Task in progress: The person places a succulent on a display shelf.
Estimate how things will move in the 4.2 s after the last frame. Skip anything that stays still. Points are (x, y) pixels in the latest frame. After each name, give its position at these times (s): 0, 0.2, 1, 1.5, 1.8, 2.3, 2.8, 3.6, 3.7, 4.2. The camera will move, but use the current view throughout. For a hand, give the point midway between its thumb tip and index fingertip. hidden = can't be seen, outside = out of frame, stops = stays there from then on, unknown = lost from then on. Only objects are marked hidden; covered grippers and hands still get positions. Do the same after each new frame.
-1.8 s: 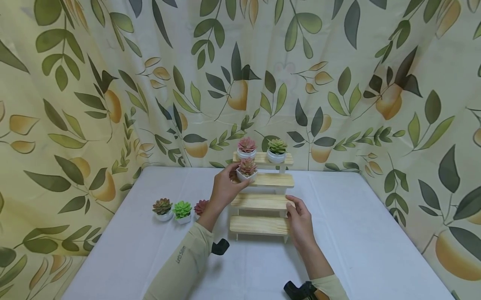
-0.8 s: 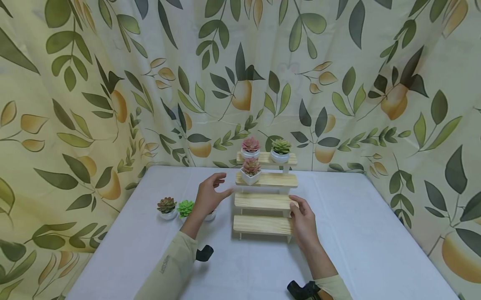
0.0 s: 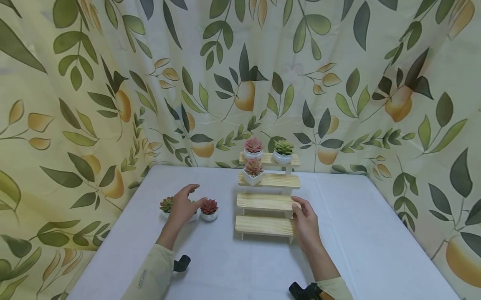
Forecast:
olive-brown succulent in white pot: (167, 207) (167, 207) (167, 207) (170, 207) (170, 207) (170, 206) (167, 200) (178, 192) (181, 190) (203, 188)
left hand: (211, 191) (202, 193) (181, 197) (182, 200) (182, 205) (182, 205) (179, 199) (191, 189) (194, 188) (216, 187)

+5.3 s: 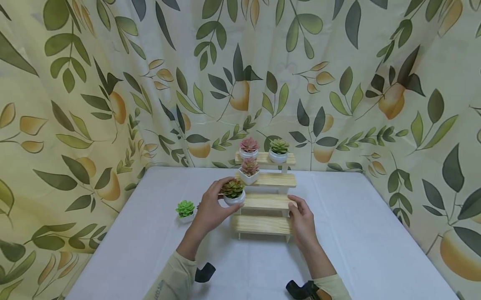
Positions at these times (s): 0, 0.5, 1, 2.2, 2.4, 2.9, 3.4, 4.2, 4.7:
olive-brown succulent in white pot: (233, 192) (254, 190) (265, 188) (278, 177) (279, 177) stops
left hand: (247, 191) (265, 189) (276, 188) (288, 176) (289, 176) (289, 174) (288, 173) (284, 173) (280, 184)

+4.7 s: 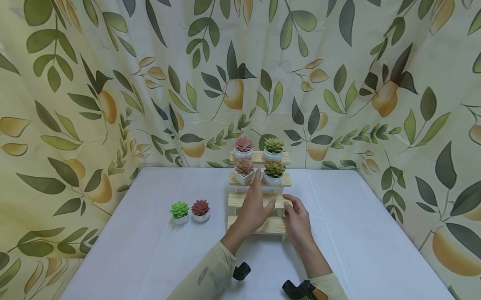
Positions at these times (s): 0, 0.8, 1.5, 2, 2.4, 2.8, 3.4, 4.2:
left hand: (275, 183) (261, 203) (216, 203) (191, 204) (187, 207) (187, 209) (191, 210) (191, 205)

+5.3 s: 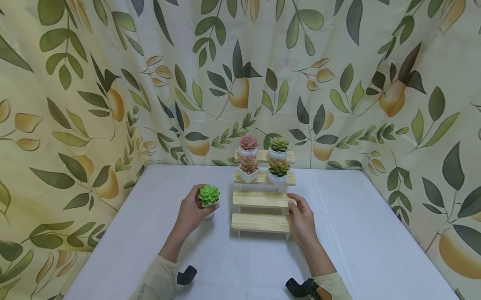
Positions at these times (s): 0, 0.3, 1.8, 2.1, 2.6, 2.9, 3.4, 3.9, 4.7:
bright green succulent in white pot: (209, 197) (219, 198) (248, 194) stops
left hand: (223, 196) (232, 198) (259, 195) (259, 195) (259, 194) (258, 195) (250, 196) (237, 203) (212, 203)

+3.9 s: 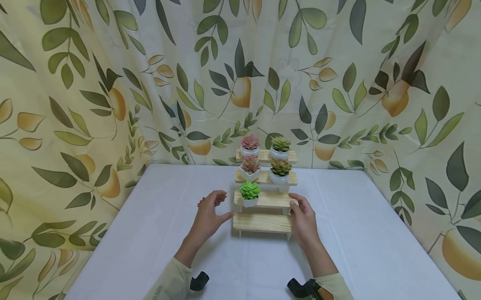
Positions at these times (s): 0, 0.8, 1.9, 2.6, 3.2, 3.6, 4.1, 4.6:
dark red succulent in white pot: (207, 208) (207, 208) (206, 206) (207, 205) (210, 194) (218, 193) (229, 194) (247, 198)
left hand: (239, 203) (214, 203) (220, 206) (220, 205) (224, 192) (232, 192) (242, 193) (260, 196)

